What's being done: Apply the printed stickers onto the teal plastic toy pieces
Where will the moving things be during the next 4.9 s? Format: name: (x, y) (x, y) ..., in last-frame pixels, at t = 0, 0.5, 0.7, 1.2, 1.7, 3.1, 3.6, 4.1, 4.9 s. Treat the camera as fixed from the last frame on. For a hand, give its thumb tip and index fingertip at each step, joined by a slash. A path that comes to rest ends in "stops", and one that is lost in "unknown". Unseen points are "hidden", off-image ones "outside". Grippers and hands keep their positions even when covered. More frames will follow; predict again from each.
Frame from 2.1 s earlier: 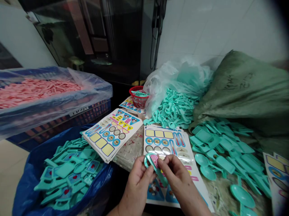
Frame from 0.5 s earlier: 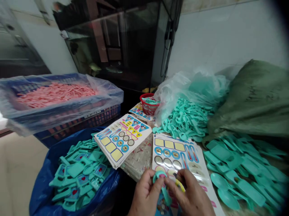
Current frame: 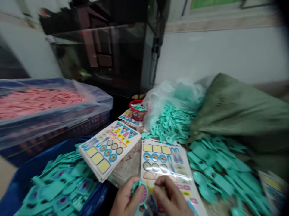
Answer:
teal toy pizza cutter: (140, 197) outside outside hidden hidden hidden hidden hidden hidden
partly used sticker sheet: (164, 172) (164, 172) (164, 172) (164, 172) (166, 185) (260, 184) stops
pink semicircle sticker: (143, 195) outside outside hidden hidden hidden hidden hidden hidden
left hand: (144, 185)/(146, 186) outside/(175, 204) outside/(167, 205) (160, 214)/(162, 206) (137, 195)/(140, 189) (137, 191)/(138, 186) unknown
right hand: (151, 190)/(154, 191) outside outside unknown

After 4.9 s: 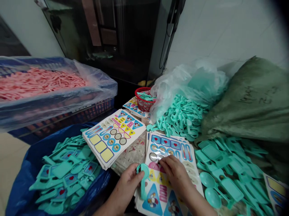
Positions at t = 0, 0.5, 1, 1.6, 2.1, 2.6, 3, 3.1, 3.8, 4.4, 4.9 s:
teal toy pizza cutter: (143, 179) (145, 179) (146, 179) (146, 178) (152, 179) (152, 180) (152, 180) (152, 180) (131, 174) (133, 149) (132, 154)
pink semicircle sticker: (154, 166) (154, 166) (154, 166) (154, 165) (153, 170) (152, 170) (151, 169) (151, 169) (135, 167) (136, 156) (136, 149)
left hand: (147, 171)/(148, 169) (148, 170)/(148, 169) (148, 170)/(148, 169) (148, 169)/(148, 168) (149, 171)/(152, 162) (150, 174)/(153, 163) (150, 174)/(153, 165) (150, 174)/(153, 165) (137, 162)/(137, 161) (137, 148)/(136, 140) (139, 166)/(144, 161)
right hand: (162, 160)/(160, 166) (158, 161)/(158, 166) (158, 161)/(159, 165) (155, 165)/(161, 169) (156, 168)/(161, 176) (155, 169)/(161, 175) (154, 168)/(161, 174) (154, 168)/(161, 174) (197, 175)/(199, 184) (185, 145)/(182, 147) (173, 129)/(171, 133)

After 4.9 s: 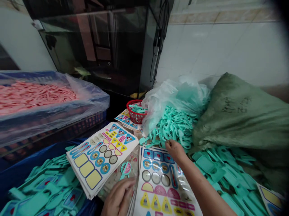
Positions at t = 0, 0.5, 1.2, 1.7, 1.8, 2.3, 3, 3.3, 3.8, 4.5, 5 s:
teal toy pizza cutter: hidden (140, 208) outside outside stops
pink semicircle sticker: (160, 191) (160, 191) (160, 191) (160, 191) (160, 191) (160, 191) (161, 197) (160, 194) (161, 194) (161, 194) (162, 199)
left hand: (130, 191)/(136, 184) (141, 193)/(144, 186) (145, 199)/(147, 195) (146, 200)/(149, 197) (146, 200)/(149, 197) (146, 201)/(148, 196) (147, 201)/(149, 197) (149, 201)/(150, 197) (147, 201)/(149, 197) stops
right hand: (165, 142)/(164, 146) (158, 215)/(152, 210) (167, 184)/(167, 191) (163, 184)/(165, 188) (164, 183)/(166, 188) (162, 183)/(165, 188) (163, 194)/(171, 200) (166, 189)/(169, 194) (172, 193)/(172, 198) (167, 194)/(173, 199) (167, 200)/(175, 207)

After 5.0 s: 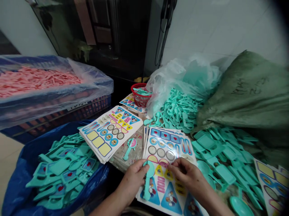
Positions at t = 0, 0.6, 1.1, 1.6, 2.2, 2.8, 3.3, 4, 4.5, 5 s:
teal toy pizza cutter: (148, 178) (152, 170) (150, 170) (149, 169) (147, 167) (146, 166) (145, 169) (142, 173) (130, 137) (132, 139)
pink semicircle sticker: (164, 164) (155, 163) (150, 164) (149, 164) (147, 163) (147, 163) (146, 167) (144, 168) (135, 134) (137, 136)
left hand: (152, 164)/(153, 164) (151, 165)/(151, 161) (151, 169)/(151, 161) (151, 169)/(150, 161) (150, 169)/(151, 162) (149, 169)/(150, 161) (147, 168)/(148, 168) (144, 162)/(146, 160) (132, 139)/(132, 132) (137, 152)/(141, 145)
right hand: (168, 164)/(175, 171) (160, 166)/(162, 174) (156, 167)/(160, 176) (156, 167)/(159, 176) (154, 167)/(158, 177) (153, 167)/(158, 175) (151, 170)/(159, 173) (161, 166)/(163, 176) (168, 126)/(170, 132) (176, 118)/(179, 125)

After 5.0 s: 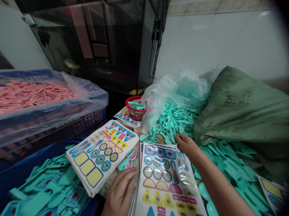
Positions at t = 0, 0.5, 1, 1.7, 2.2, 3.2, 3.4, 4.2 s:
teal toy pizza cutter: hidden outside (151, 202) (152, 203) (153, 200) (156, 205) (156, 205) (154, 213)
pink semicircle sticker: (175, 189) (175, 189) (175, 189) (177, 190) (169, 195) (155, 193) (154, 193) (154, 198)
left hand: (132, 181)/(137, 172) outside/(170, 208) (156, 196)/(153, 184) (158, 196)/(155, 184) (156, 195)/(159, 183) (153, 204)/(155, 187) (154, 204)/(155, 186) (155, 212)/(155, 199)
right hand: (173, 135)/(177, 143) (173, 205)/(170, 210) (183, 184)/(183, 189) (176, 185)/(181, 190) (176, 192)/(180, 202) (160, 194)/(165, 203) (159, 195)/(165, 202) (156, 198)/(168, 204)

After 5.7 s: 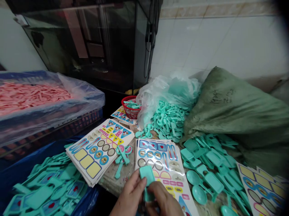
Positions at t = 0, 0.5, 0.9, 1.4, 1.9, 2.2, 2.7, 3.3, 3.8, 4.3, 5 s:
teal rectangular toy piece with handle: (147, 178) (137, 174) (139, 173) (141, 172) (141, 173) (141, 173) (142, 174) (141, 174) (142, 177) (142, 180) (144, 192)
blue sticker with red heart: (144, 144) (144, 144) (144, 144) (144, 144) (142, 148) (142, 148) (143, 147) (138, 168) (136, 169) (136, 171) (141, 185)
left hand: (144, 178)/(145, 168) (136, 166)/(138, 163) unknown
right hand: (154, 207)/(145, 196) (159, 154)/(156, 158) (152, 145)/(152, 148) (153, 153)/(153, 156) (152, 152)/(153, 155) (152, 153)/(153, 155) (151, 144)/(156, 150) (149, 171)/(156, 177) (150, 173)/(156, 178) (149, 175)/(156, 180) (145, 180)/(147, 180)

